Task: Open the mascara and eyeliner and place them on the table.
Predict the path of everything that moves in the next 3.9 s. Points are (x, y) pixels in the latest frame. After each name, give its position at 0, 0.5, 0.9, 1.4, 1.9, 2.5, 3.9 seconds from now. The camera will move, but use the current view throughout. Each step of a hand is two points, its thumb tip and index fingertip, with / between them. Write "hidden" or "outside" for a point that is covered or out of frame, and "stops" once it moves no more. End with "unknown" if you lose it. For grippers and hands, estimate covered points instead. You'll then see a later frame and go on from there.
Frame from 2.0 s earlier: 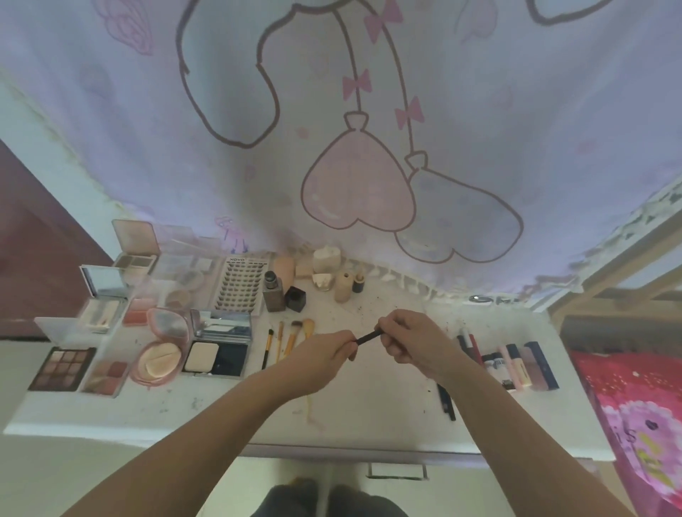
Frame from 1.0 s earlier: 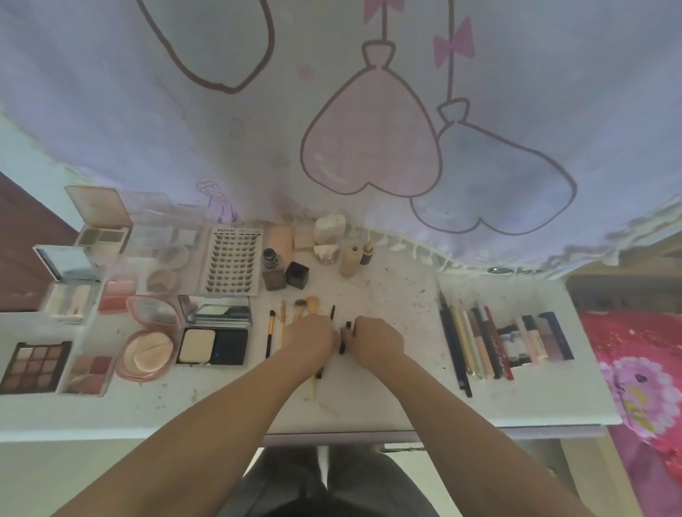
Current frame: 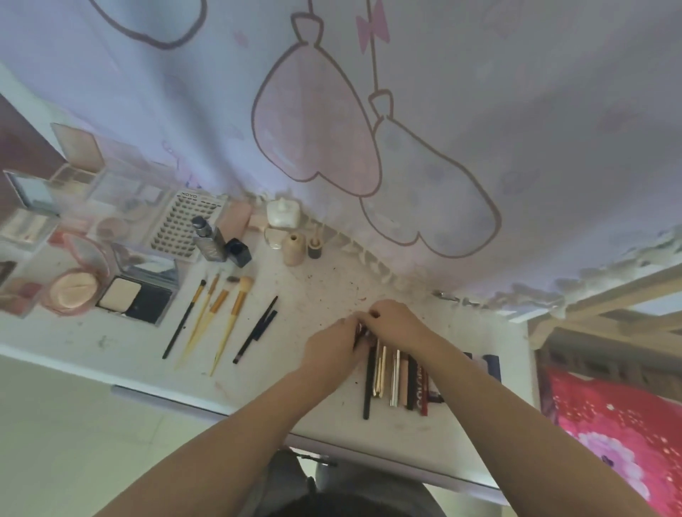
slim black eyeliner pen: (359, 334) (296, 336) (282, 323) (260, 326) (247, 316) stops
short black eyeliner cap: hidden (283, 346) (274, 328) (244, 327) (253, 319) stops
long black makeup pencil: (370, 375) (370, 375) (370, 375) (370, 375) (342, 360) (304, 356) (259, 344)
small clear pencil cap: hidden hidden hidden (346, 298) (342, 302) (338, 309) (283, 331)
left hand: (369, 331)/(357, 329) (306, 328)/(302, 338) (286, 328)/(288, 338) (267, 313)/(262, 318) (336, 332)/(323, 333) (326, 326)/(312, 346) (390, 354)/(370, 344)
right hand: (354, 310)/(369, 334) (320, 314)/(330, 332) (333, 322)/(321, 323) (285, 316)/(293, 327) (340, 299)/(354, 304) (345, 300)/(338, 311) (378, 308)/(387, 315)

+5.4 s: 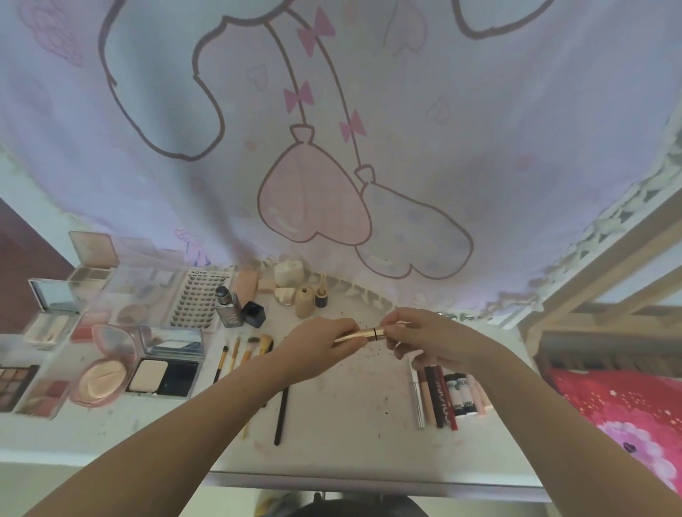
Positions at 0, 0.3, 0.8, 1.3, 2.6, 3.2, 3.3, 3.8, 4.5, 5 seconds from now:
gold mascara tube: (355, 336) (358, 333) (363, 330) (357, 330) (293, 354) (308, 365) (301, 364) stops
gold-handled mascara wand: (392, 329) (393, 326) (399, 328) (393, 327) (369, 347) (310, 351) (300, 351) (324, 332) stops
silver mascara tube: (419, 405) (419, 405) (419, 405) (419, 405) (419, 405) (419, 405) (419, 405) (419, 405) (370, 348) (335, 341)
silver-handled mascara wand: (413, 370) (413, 370) (413, 370) (413, 370) (413, 370) (413, 370) (413, 370) (413, 365) (386, 338) (364, 330)
left hand: (364, 336)/(356, 339) (369, 333)/(360, 338) (373, 332)/(365, 336) (367, 332)/(359, 335) (299, 359)/(300, 365) (320, 361)/(303, 364) (313, 358)/(296, 361) (404, 368)/(392, 363) (373, 346)/(366, 352) (344, 336)/(341, 341)
right hand: (380, 322)/(381, 337) (382, 321)/(384, 335) (387, 312)/(389, 339) (382, 311)/(382, 338) (393, 358)/(387, 356) (321, 370)/(334, 383) (312, 371)/(326, 381) (413, 341)/(413, 348) (377, 325)/(386, 341) (354, 327)/(355, 334)

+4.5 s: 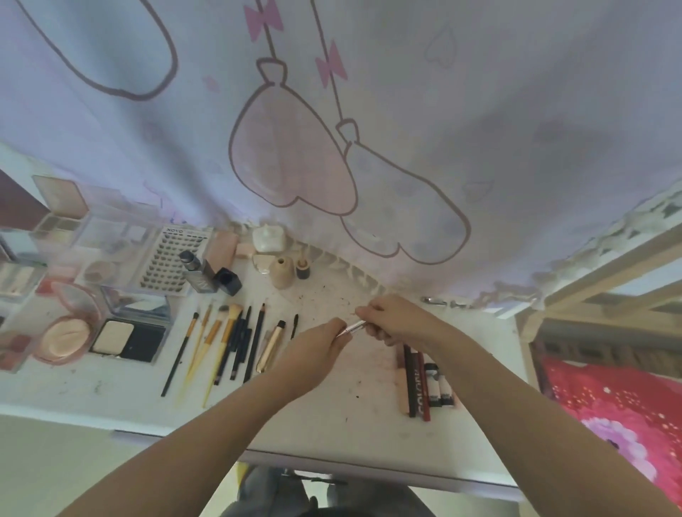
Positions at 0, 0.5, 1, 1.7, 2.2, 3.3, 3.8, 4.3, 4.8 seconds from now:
silver mascara tube: (343, 333) (302, 325) (301, 321) (303, 325) (303, 358) (280, 361) stops
silver-handled mascara wand: (363, 322) (337, 315) (335, 318) (350, 320) (340, 338) (297, 352) stops
peach lip gloss tube: (403, 391) (403, 391) (403, 391) (403, 391) (403, 391) (403, 391) (376, 365) (325, 332) (308, 330)
lip gloss wand with brown handle: (400, 357) (400, 357) (400, 357) (400, 357) (400, 357) (402, 360) (382, 350) (345, 327) (333, 325)
left hand: (348, 330)/(341, 334) (313, 320)/(311, 324) (315, 319)/(304, 323) (314, 322)/(301, 328) (306, 343)/(303, 348) (396, 361)/(388, 353) (380, 365)/(367, 366) (335, 326)/(324, 328) (322, 324)/(314, 329)
right hand: (355, 308)/(362, 327) (323, 312)/(324, 319) (336, 305)/(332, 323) (357, 314)/(357, 333) (346, 353)/(341, 351) (405, 342)/(405, 350) (381, 328)/(389, 342) (342, 311)/(340, 332) (334, 318)/(334, 327)

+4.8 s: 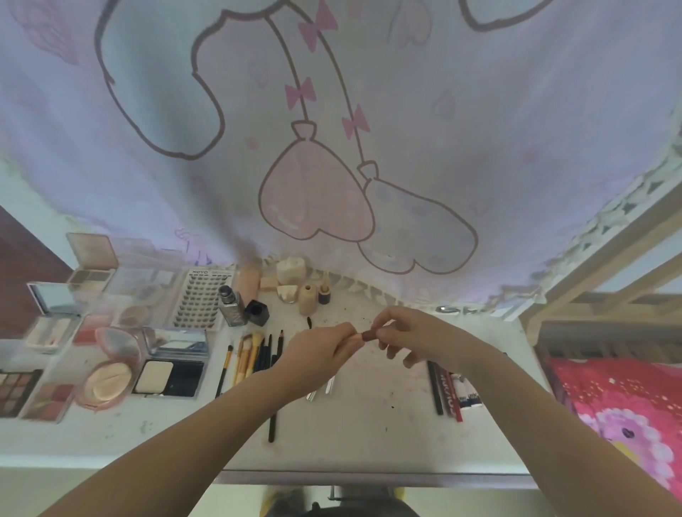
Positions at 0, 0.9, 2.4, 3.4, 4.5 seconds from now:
peach lip gloss tube: (353, 339) (352, 337) hidden (330, 376) (330, 376)
lip gloss wand with brown handle: (370, 335) (373, 334) hidden (345, 358) (345, 358)
black makeup pen with lettering: (435, 388) (435, 388) (435, 388) (395, 338) (378, 325)
black makeup pen cap: hidden hidden hidden (407, 330) (395, 323)
left hand: (361, 335)/(352, 342) (361, 333)/(352, 336) (378, 343)/(368, 342) (398, 334)/(391, 343) (383, 318)/(376, 340)
right hand: (372, 327)/(372, 336) (384, 313)/(379, 333) (407, 333)/(409, 343) (399, 317)/(408, 332) (389, 309)/(398, 335)

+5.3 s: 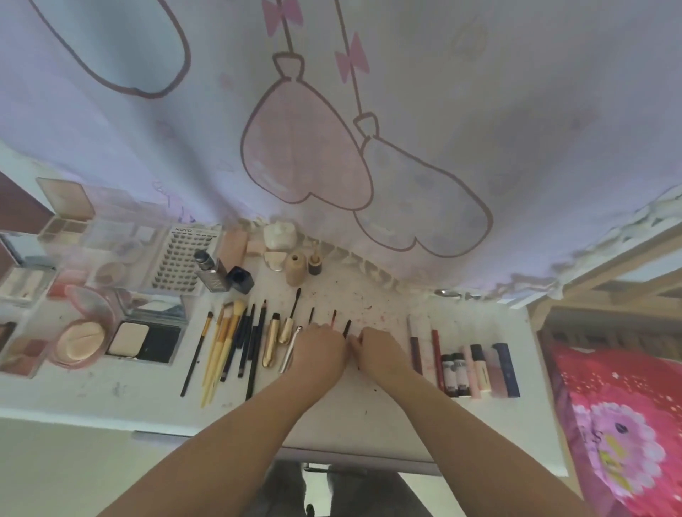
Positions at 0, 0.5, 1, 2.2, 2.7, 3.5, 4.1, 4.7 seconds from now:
black makeup pen with lettering: (343, 338) (333, 351) stops
black makeup pen cap: (356, 346) (342, 356) stops
maroon lip gloss tube: (416, 356) (411, 353) (407, 349) (370, 340) (358, 335) (356, 355) stops
lip gloss wand with white handle: (412, 325) (411, 326) (409, 328) (407, 337) (417, 334) (389, 348) (361, 344) (361, 344)
red eyeliner pen: (438, 360) (438, 360) (438, 360) (438, 360) (438, 360) (438, 360) (438, 360) (444, 332)
left hand: (343, 335)/(330, 341) (349, 328)/(338, 327) (406, 348)/(393, 343) (371, 328)/(361, 329) (361, 333)/(352, 332) (361, 335)/(343, 345) (365, 322)/(353, 320) (427, 339)/(417, 347)
right hand: (350, 332)/(358, 350) (365, 309)/(375, 326) (407, 315)/(412, 331) (400, 330)/(397, 332) (429, 331)/(424, 330) (383, 365)/(388, 366) (393, 337)/(401, 349) (431, 308)/(432, 325)

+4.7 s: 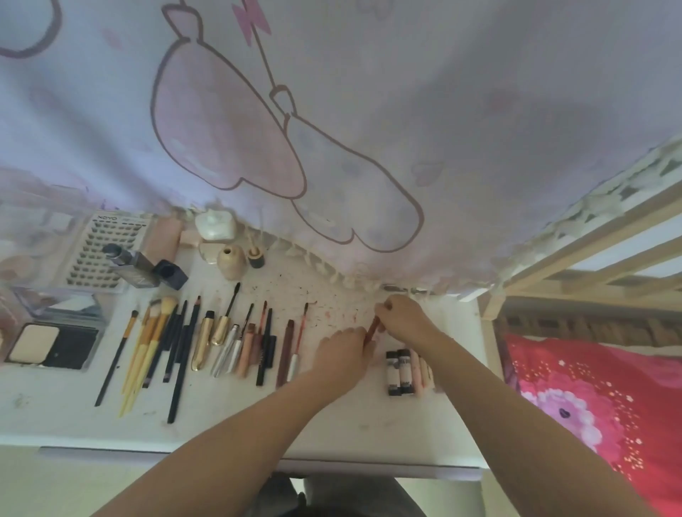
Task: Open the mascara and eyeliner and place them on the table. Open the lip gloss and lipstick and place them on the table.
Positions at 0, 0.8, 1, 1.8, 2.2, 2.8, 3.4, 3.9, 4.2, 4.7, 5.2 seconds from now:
red eyeliner pen: (369, 336) (241, 351) (302, 340) (301, 358) (324, 363) stops
red eyeliner cap: (378, 318) (391, 332) (353, 332) (325, 353) (323, 353) (323, 353) hidden hidden hidden hidden hidden
pale lipstick tube with black ends: (392, 373) (392, 373) (392, 373) (392, 373) (392, 370) (377, 360) (369, 348) (367, 352) (371, 350) (377, 359) (369, 358)
left hand: (372, 335)/(363, 343) (262, 338)/(263, 343) (314, 333)/(315, 332) (319, 323)/(298, 332) (381, 354)/(371, 348) (365, 364)/(367, 361) (372, 348)/(362, 357) (373, 354)/(373, 358) (374, 351)/(370, 359) (383, 362)/(379, 367) (376, 360)/(372, 366)
right hand: (378, 302)/(378, 321) (394, 326)/(384, 348) (352, 330)/(350, 335) (330, 327)/(341, 337) (388, 386)/(386, 344) (374, 367)/(388, 359) (368, 320)/(383, 347) (377, 343)/(375, 352) (380, 344)/(379, 356) (387, 338)/(389, 371) (379, 350)/(378, 355)

